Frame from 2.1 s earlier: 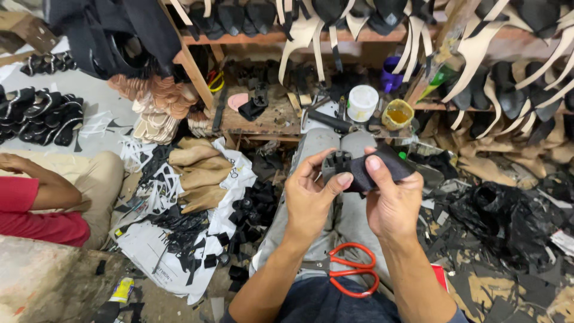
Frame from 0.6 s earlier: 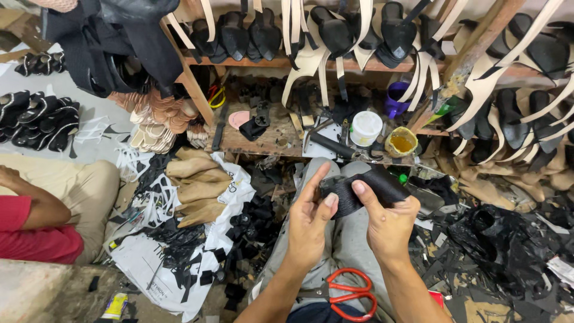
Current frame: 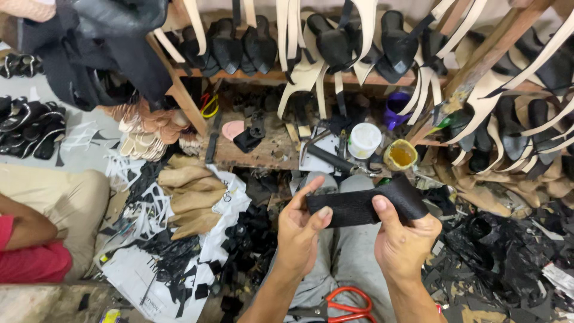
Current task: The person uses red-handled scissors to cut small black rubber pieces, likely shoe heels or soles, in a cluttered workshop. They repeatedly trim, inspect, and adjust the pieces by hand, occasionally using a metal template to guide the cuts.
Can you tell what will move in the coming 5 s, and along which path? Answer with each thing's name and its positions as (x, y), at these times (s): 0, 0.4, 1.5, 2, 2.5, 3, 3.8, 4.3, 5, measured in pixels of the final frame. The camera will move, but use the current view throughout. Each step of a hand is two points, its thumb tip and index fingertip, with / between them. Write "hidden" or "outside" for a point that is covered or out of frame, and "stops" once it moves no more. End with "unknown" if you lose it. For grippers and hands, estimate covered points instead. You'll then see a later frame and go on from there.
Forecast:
black shoe heel block: (321, 206) (321, 167) (322, 151) (329, 159) (322, 146) (321, 154) (319, 146) (319, 148) (315, 152)
black covering material strip: (371, 203) (347, 158) (356, 145) (358, 151) (354, 145) (369, 152) (355, 151) (344, 146) (332, 142)
left hand: (328, 212)/(322, 181) (315, 168)/(325, 151) (336, 163)/(319, 136) (334, 168)/(330, 142) (326, 153)/(319, 134) (328, 165)/(322, 141) (319, 147)/(313, 128) (309, 143)/(318, 128) (311, 152)/(315, 138)
right hand: (378, 200)/(385, 189) (347, 153)/(349, 151) (357, 152)/(363, 141) (353, 152)/(356, 146) (342, 156)/(348, 147) (353, 157)/(360, 151) (334, 157)/(339, 152) (335, 156)/(337, 149) (334, 140)/(328, 143)

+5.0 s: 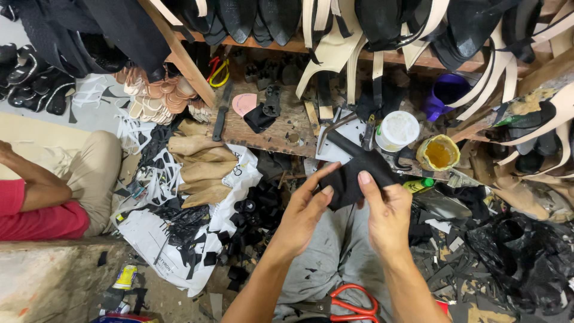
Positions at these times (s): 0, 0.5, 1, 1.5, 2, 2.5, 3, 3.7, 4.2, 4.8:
black shoe heel block: (335, 187) (332, 178) (335, 182) (302, 181) (296, 185) (329, 180) (320, 174) (324, 185) (331, 198) (295, 252)
black covering material strip: (361, 176) (365, 158) (347, 176) (320, 171) (318, 181) (340, 159) (335, 156) (343, 162) (353, 175) (324, 225)
red-handled scissors: (341, 310) (341, 310) (341, 310) (341, 310) (349, 303) (404, 254) (409, 225) (392, 220) (393, 228) outside
left hand: (331, 188)/(338, 165) (322, 181)/(327, 160) (321, 175)/(329, 157) (286, 170)/(300, 168) (276, 170)/(290, 164) (315, 171)/(329, 151) (320, 187)/(320, 132) (323, 196)/(324, 136) (332, 212)/(332, 139) (299, 262)/(302, 218)
right hand: (363, 176)/(354, 176) (359, 173)/(360, 168) (350, 178)/(345, 177) (364, 268)/(359, 262) (367, 308)/(360, 309) (389, 268)/(387, 277) (389, 258)/(407, 226) (376, 252)/(394, 230) (368, 256)/(393, 227) outside/(371, 318)

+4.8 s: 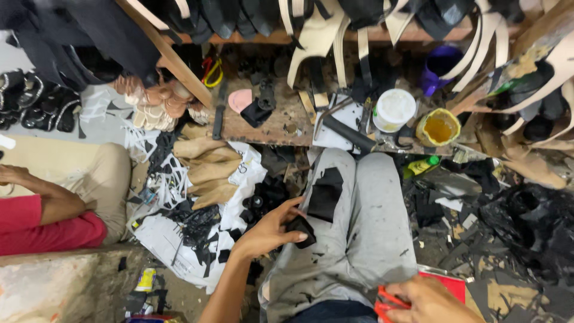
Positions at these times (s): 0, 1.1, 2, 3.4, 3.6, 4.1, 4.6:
black shoe heel block: (300, 231) (348, 222) (317, 191) (308, 188) (308, 189) (305, 190) (313, 197)
red-handled scissors: (383, 303) (375, 316) (393, 310) (359, 234) (350, 230) (359, 235) (356, 237)
left hand: (305, 241)/(305, 199) (348, 230)/(352, 212) (314, 197)/(313, 177) (314, 198)/(299, 173) (318, 204)/(297, 176) (315, 206)/(295, 176) (326, 216)/(312, 189)
right hand: (388, 315)/(382, 291) (358, 229)/(356, 207) (400, 313)/(393, 298) (347, 254)/(363, 226) (337, 255)/(358, 219) (348, 250)/(363, 249) (343, 255)/(360, 234)

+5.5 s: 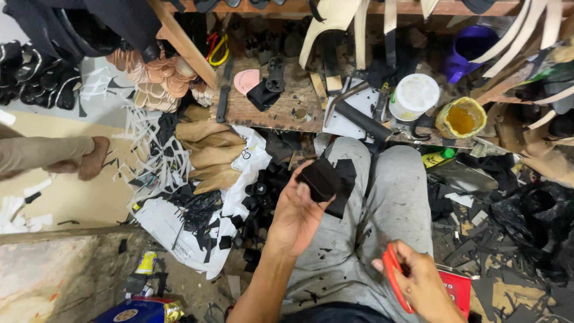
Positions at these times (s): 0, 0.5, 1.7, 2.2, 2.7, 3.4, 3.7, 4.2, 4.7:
black shoe heel block: (319, 180) (367, 212) (331, 190) (336, 191) (331, 187) (329, 192) stops
red-handled scissors: (391, 266) (435, 221) (388, 231) (370, 228) (378, 235) (370, 238) (379, 240) (374, 243) (383, 243)
left hand: (305, 185)/(315, 161) (367, 235)/(359, 193) (308, 185)/(329, 174) (314, 190)/(329, 176) (330, 197)/(321, 174) (346, 208)/(315, 182) (346, 212)/(324, 186) (345, 215)/(330, 189) (342, 211)/(319, 180)
right hand: (375, 265)/(389, 262) (384, 233)/(407, 220) (371, 240)/(387, 235) (352, 248)/(380, 220) (364, 249)/(384, 234) (358, 251)/(372, 243) (368, 255)/(374, 243) (358, 260)/(382, 250) (369, 254)/(388, 260)

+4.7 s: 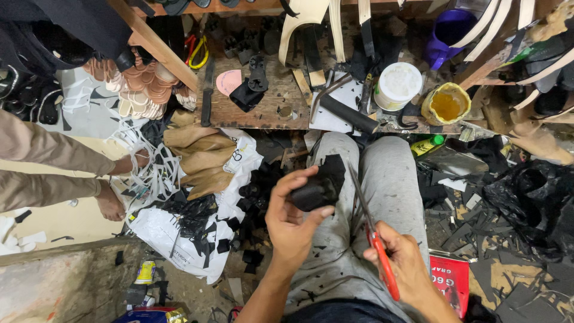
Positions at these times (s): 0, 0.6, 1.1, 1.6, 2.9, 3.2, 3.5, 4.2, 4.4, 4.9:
black shoe heel block: (314, 192) (339, 204) (337, 217) (331, 205) (321, 197) (321, 196) (321, 198) (316, 193) (317, 187) (327, 206)
red-handled scissors: (375, 237) (372, 292) stops
left hand: (330, 210)/(303, 180) (350, 226)/(340, 182) (344, 240)/(334, 189) (350, 222)/(329, 180) (332, 210)/(313, 176) (332, 209)/(309, 175) (335, 212)/(316, 178) (325, 200)/(305, 170) (307, 194)/(310, 165) (304, 207)/(325, 180)
right hand: (362, 249)/(382, 253) (387, 213)/(371, 196) (344, 200)/(335, 199) (346, 184)/(324, 184) (338, 184)/(324, 162) (345, 181)/(323, 165) (341, 187)/(318, 172) (325, 212)/(322, 168) (324, 213)/(331, 171) (351, 198)/(330, 186)

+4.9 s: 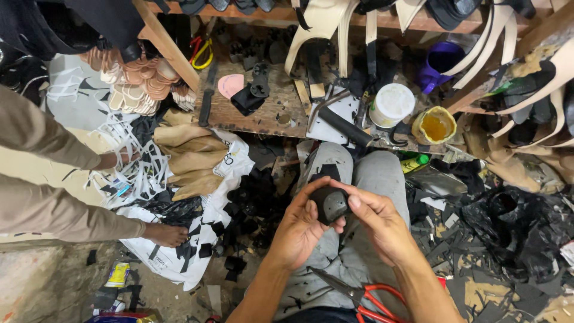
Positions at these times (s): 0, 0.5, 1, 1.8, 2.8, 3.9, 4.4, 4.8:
black shoe heel block: (329, 205) (343, 205) (337, 205) (350, 209) (340, 208) (338, 202) (333, 198) (332, 204)
left hand: (309, 203)/(328, 180) (335, 219)/(331, 192) (345, 223)/(334, 193) (352, 229)/(342, 194) (352, 222)/(339, 189) (349, 214)/(336, 180) (328, 196)/(328, 172) (327, 194)/(333, 176)
right hand: (353, 198)/(332, 187) (363, 193)/(338, 189) (360, 201)/(345, 179) (372, 201)/(348, 189) (361, 202)/(340, 189) (358, 192)/(337, 186) (337, 211)/(337, 181) (337, 203)/(332, 192)

